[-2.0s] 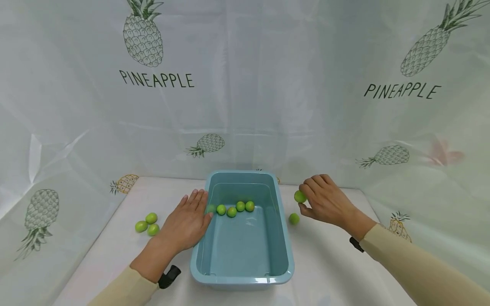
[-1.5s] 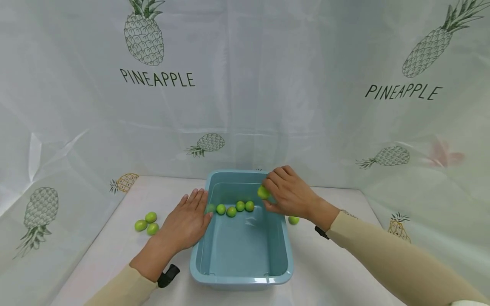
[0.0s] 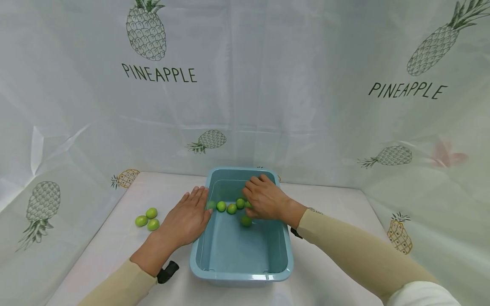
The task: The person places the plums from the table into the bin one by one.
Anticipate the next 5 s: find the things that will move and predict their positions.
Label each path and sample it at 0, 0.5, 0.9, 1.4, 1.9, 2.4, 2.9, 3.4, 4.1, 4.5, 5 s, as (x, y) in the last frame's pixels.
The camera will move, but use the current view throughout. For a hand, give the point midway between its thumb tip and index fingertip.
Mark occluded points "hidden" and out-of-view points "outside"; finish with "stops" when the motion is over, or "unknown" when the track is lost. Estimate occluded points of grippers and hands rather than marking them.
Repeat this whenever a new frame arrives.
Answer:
green plum: (294, 218) (294, 218) (294, 218) (294, 218) (294, 218) (293, 218) (296, 214) (301, 207) (302, 198) (291, 188) (257, 192)
right hand: (249, 205) (254, 197) (273, 188) (302, 202) (301, 219) (300, 220) (303, 217) (307, 210) (309, 201) (296, 190) (263, 195)

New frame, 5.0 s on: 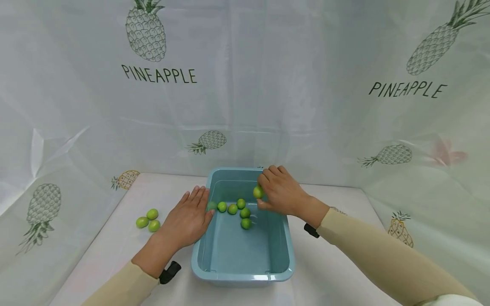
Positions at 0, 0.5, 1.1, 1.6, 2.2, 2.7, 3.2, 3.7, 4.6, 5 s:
green plum: (259, 192) (255, 203) (259, 222) stops
right hand: (264, 195) (260, 207) (265, 205) (277, 195) (279, 207) stops

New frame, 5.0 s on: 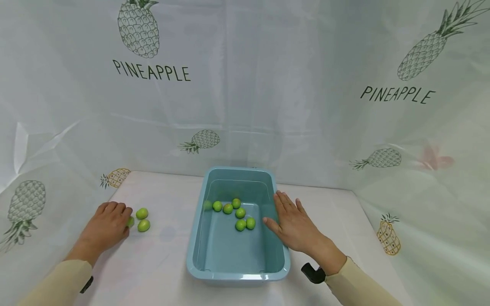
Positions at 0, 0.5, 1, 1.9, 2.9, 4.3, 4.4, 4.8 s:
green plum: (130, 222) (125, 206) (134, 193) (163, 177) (217, 195) (229, 210) (228, 220) (228, 220)
left hand: (122, 225) (117, 208) (125, 195) (157, 177) (213, 197) (230, 211) stops

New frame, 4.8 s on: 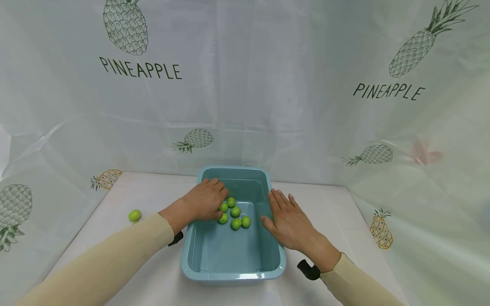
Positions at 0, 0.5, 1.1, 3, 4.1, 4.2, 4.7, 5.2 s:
green plum: (137, 228) (137, 228) (137, 228) (139, 227) (162, 186) (165, 182) (175, 167) (197, 176)
left hand: (223, 207) (211, 187) (141, 193) (133, 227) (155, 189) (157, 184) (169, 169) (192, 177)

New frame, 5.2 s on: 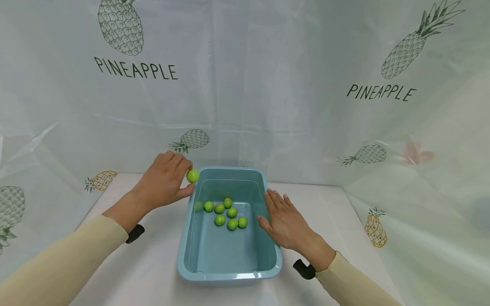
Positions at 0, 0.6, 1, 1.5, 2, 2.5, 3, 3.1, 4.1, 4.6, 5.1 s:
green plum: (193, 176) (219, 214) (220, 222) (222, 231) stops
green plum: (131, 217) (131, 217) (131, 217) (131, 217) (131, 217) (131, 217) (131, 217) (131, 217) (131, 218) (134, 217) (136, 198)
left hand: (188, 178) (216, 218) (219, 225) (218, 224) (217, 211) (177, 185) (130, 205) (122, 215) (124, 220) (130, 217) (127, 203)

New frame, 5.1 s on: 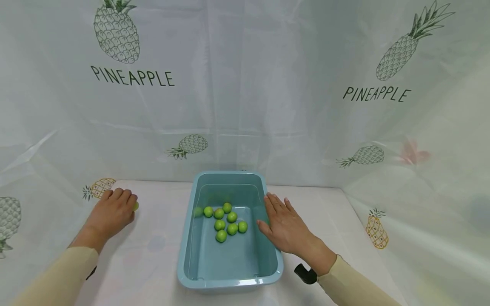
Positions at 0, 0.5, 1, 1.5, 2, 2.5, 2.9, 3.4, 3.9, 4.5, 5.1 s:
green plum: (135, 205) (131, 191) (133, 180) (151, 177) (177, 181) (203, 194) (210, 201) (206, 214) (206, 229) stops
left hand: (126, 210) (121, 194) (125, 183) (144, 177) (172, 182) (199, 196) (207, 205) (205, 219) (198, 220) (200, 215) (193, 225)

